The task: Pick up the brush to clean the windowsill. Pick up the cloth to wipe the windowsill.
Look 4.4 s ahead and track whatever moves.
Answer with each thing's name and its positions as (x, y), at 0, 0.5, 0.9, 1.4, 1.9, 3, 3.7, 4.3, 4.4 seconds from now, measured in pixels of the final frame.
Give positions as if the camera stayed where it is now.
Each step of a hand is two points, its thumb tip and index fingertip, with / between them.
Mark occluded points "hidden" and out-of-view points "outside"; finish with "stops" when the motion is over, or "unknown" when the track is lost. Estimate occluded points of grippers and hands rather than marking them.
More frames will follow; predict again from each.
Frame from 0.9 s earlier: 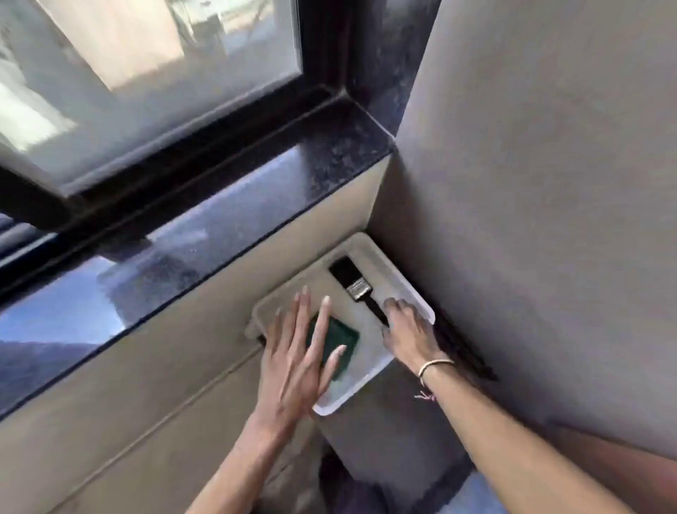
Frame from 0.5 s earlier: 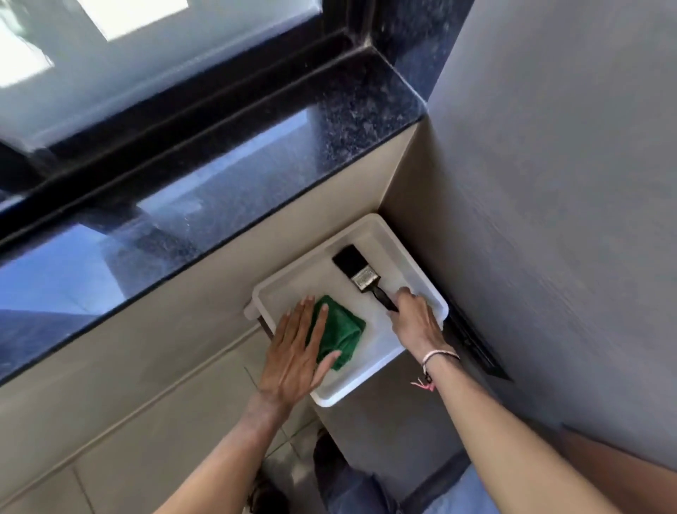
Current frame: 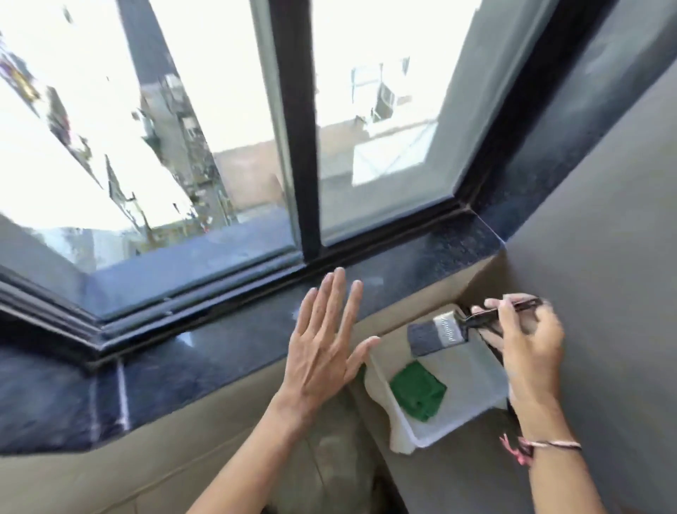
black-handled paintbrush: (461, 326) (244, 253) (256, 236) (267, 246) (448, 332) (479, 243) stops
green cloth: (418, 390) (418, 390) (418, 390) (418, 390) (418, 390) (418, 390) (423, 384) (264, 258) (256, 245)
left hand: (372, 330)/(350, 281) (177, 324)/(152, 303) (186, 334)/(155, 304) (189, 331)/(155, 298) (347, 328)/(315, 279) (439, 370)/(423, 333) (412, 383)/(393, 350) (163, 339)/(114, 318) (157, 348)/(114, 331)
right hand: (504, 301)/(502, 301) (243, 219)/(244, 221) (252, 214)/(255, 215) (264, 230)/(269, 230) (453, 373)/(438, 362) (501, 296)/(505, 290) (422, 387)/(429, 373) (275, 274)/(268, 229) (259, 270)/(238, 232)

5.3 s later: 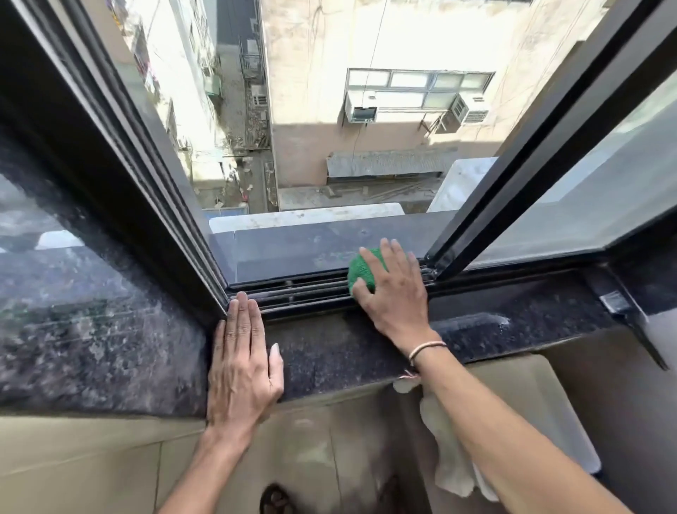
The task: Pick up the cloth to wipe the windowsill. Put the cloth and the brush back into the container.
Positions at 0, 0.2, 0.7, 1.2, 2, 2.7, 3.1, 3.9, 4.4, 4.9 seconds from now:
black-handled paintbrush: (620, 308) (620, 308) (620, 308) (620, 308) (620, 308) (620, 308) (620, 308) (620, 308) (622, 309) (575, 433)
green cloth: (370, 272) (374, 268) (327, 290) (561, 320) (489, 314) (451, 319) (490, 360) (515, 434) (624, 440) (624, 440)
left hand: (271, 347)/(246, 303) (275, 347)/(248, 302) (269, 349)/(246, 307) (300, 332)/(273, 293) (283, 327)/(273, 295) (288, 331)/(275, 294) (417, 352)/(401, 315) (490, 437)/(475, 425) (635, 355)/(628, 308) (549, 433)/(552, 396)
right hand: (361, 281)/(368, 251) (348, 273)/(369, 251) (318, 317)/(314, 277) (558, 321)/(561, 297) (463, 329)/(470, 296) (433, 335)/(438, 298) (458, 399)/(462, 335) (498, 436)/(497, 421) (663, 339)/(646, 343) (597, 480)/(590, 476)

